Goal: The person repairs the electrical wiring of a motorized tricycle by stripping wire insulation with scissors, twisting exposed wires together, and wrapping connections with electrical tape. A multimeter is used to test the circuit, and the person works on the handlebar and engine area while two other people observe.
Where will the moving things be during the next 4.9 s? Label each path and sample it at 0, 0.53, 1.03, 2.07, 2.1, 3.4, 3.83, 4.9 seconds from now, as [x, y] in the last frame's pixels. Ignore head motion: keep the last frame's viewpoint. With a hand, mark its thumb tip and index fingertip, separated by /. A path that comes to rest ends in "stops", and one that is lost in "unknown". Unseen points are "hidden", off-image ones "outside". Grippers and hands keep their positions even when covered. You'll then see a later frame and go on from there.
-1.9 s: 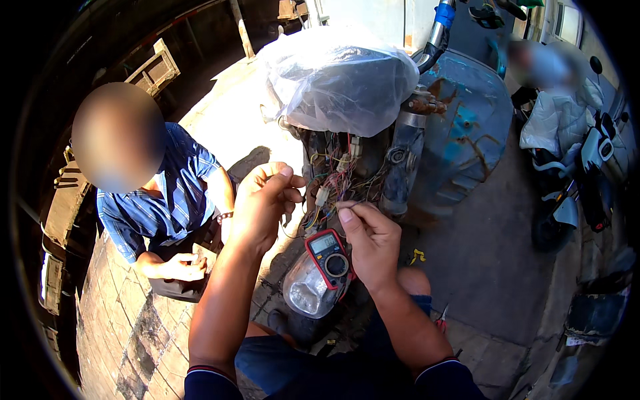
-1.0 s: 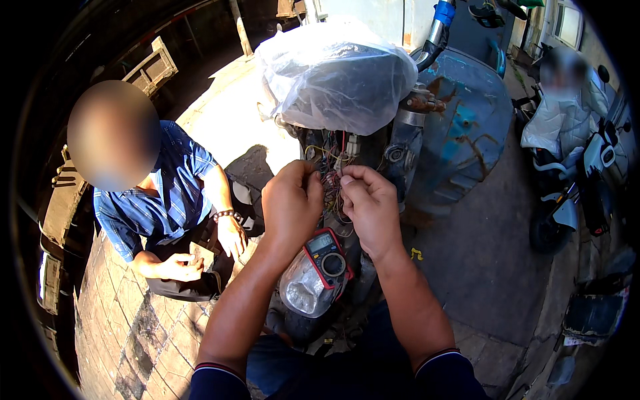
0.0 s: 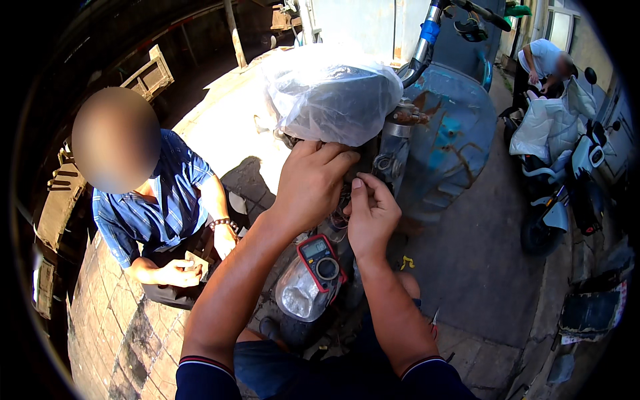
left hand: [340, 171]/[348, 157] [333, 163]/[341, 153] [331, 157]/[332, 147] [338, 148]/[339, 138] [338, 148]/[339, 137] [329, 148]/[329, 144] [333, 152]/[337, 146] [324, 157]/[332, 146]
right hand: [357, 181]/[357, 175] [361, 161]/[355, 159] [353, 171]/[353, 160] [343, 144]/[350, 135] [343, 144]/[350, 136] [349, 158]/[353, 150] [346, 149]/[346, 148] [346, 155]/[343, 155]

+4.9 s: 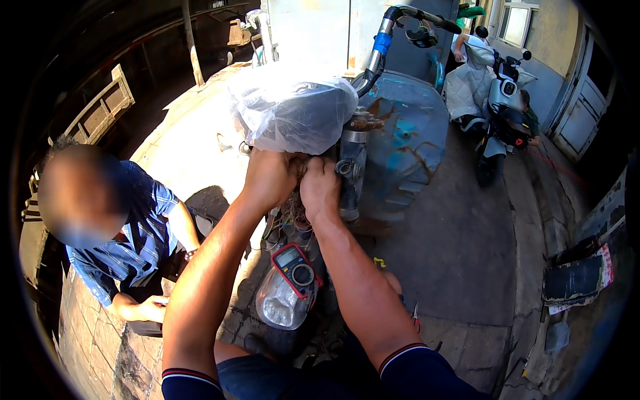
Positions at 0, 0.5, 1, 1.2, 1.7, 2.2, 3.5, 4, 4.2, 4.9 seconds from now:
left hand: [295, 159]/[302, 149] [278, 186]/[280, 159] [175, 307]/[170, 303] [177, 312]/[173, 309] [178, 314]/[174, 312] [179, 314]/[176, 313] [178, 318]/[178, 318] [177, 318]/[176, 318] [177, 318]/[176, 319] [178, 315]/[176, 313]
right hand: [313, 156]/[310, 158] [436, 95]/[442, 84] [433, 45]/[431, 31] [435, 44]/[434, 32] [437, 44]/[436, 33] [434, 38]/[438, 26] [296, 67]/[311, 74] [288, 68]/[312, 64] [338, 32]/[350, 40] [428, 49]/[430, 36]

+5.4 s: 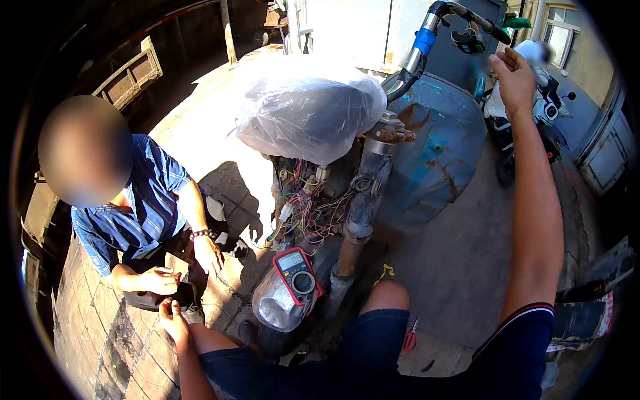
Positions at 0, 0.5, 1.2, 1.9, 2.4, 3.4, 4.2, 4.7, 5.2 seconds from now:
left hand: [174, 302]/[171, 299] [248, 242]/[248, 222] [285, 173]/[289, 163] [294, 171]/[294, 161] [311, 170]/[308, 160] [310, 166]/[309, 154] [309, 161]/[307, 155] [312, 162]/[308, 156] [316, 159]/[313, 147]
right hand: [493, 54]/[503, 49] [375, 232]/[374, 225] [296, 208]/[300, 193] [304, 205]/[300, 193] [312, 199]/[314, 184] [307, 199]/[320, 172] [309, 213]/[320, 189] [323, 247]/[336, 212] [326, 251]/[335, 219]

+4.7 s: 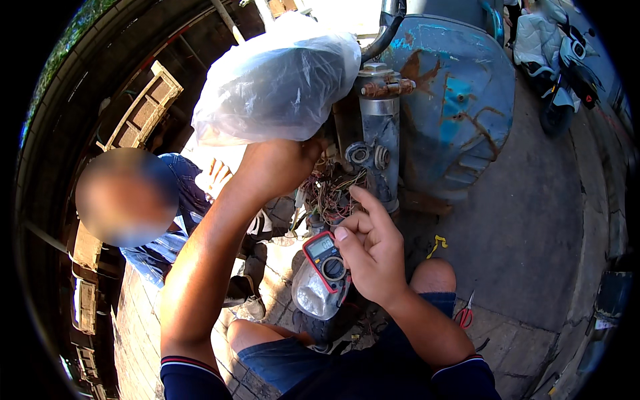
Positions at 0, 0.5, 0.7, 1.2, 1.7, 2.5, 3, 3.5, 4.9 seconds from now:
thin yellow-green wire: hidden hidden hidden hidden hidden [287, 164] [287, 164] [291, 163] [294, 182]
left hand: [316, 140]/[311, 135] [320, 136]/[315, 124] [320, 135]/[315, 123] [321, 136]/[316, 126] [254, 194]/[250, 176] [207, 308]/[210, 304] [239, 274]/[234, 266] [294, 174]/[287, 157] [289, 189]/[293, 188]
right hand: [340, 232]/[352, 190] [344, 236]/[353, 198] [344, 236]/[352, 199] [342, 233]/[350, 198] [347, 230]/[347, 204] [566, 294]/[504, 353] [560, 324]/[496, 381] [381, 250]/[357, 252] [373, 249]/[358, 249]

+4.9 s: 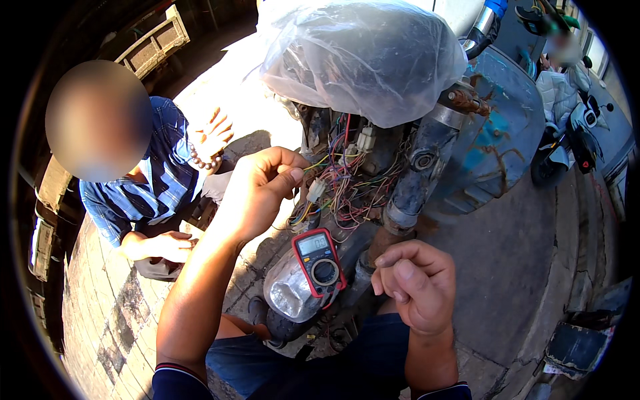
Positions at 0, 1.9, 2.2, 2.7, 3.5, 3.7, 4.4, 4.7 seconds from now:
red-handled scissors: hidden hidden [474, 295] [354, 261] [345, 253] [474, 302] [482, 357] [485, 329]
thin yellow-green wire: [314, 165] [292, 143] [298, 165] [305, 152] hidden hidden hidden hidden
left hand: [302, 171]/[306, 171] [270, 147]/[269, 153] [283, 152]/[280, 163] [294, 150]/[288, 160] [262, 150]/[258, 158] [220, 286]/[226, 288] [291, 366]/[289, 347] [318, 383]/[325, 363]
right hand: [401, 264]/[378, 260] [416, 336]/[423, 335] [459, 307]/[467, 299] [349, 300]/[337, 289] [343, 277]/[346, 277] [463, 322]/[456, 322] [474, 363]/[470, 359] [475, 354]/[467, 324]

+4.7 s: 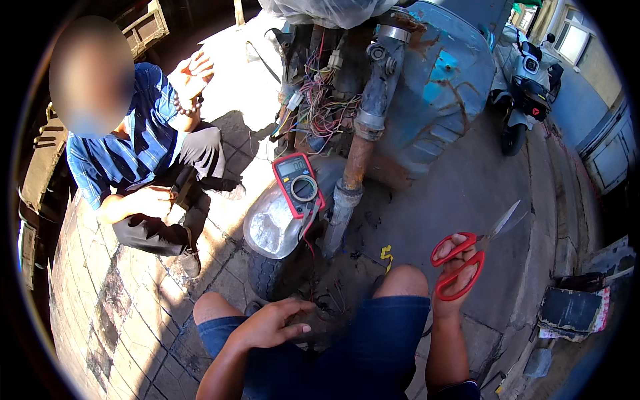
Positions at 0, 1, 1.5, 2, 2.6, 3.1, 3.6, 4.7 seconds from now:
red-handled scissors: [476, 248] [600, 171] [601, 101] [545, 31] [526, 13] [523, 3] stops
left hand: [308, 331]/[313, 308] [528, 44]/[494, 39] [482, 1]/[441, 2] outside outside outside stops
right hand: [473, 264]/[457, 238] [607, 172]/[590, 175] [610, 105]/[600, 109] [560, 34]/[560, 38] [543, 15]/[542, 21] [537, 1]/[541, 13] stops

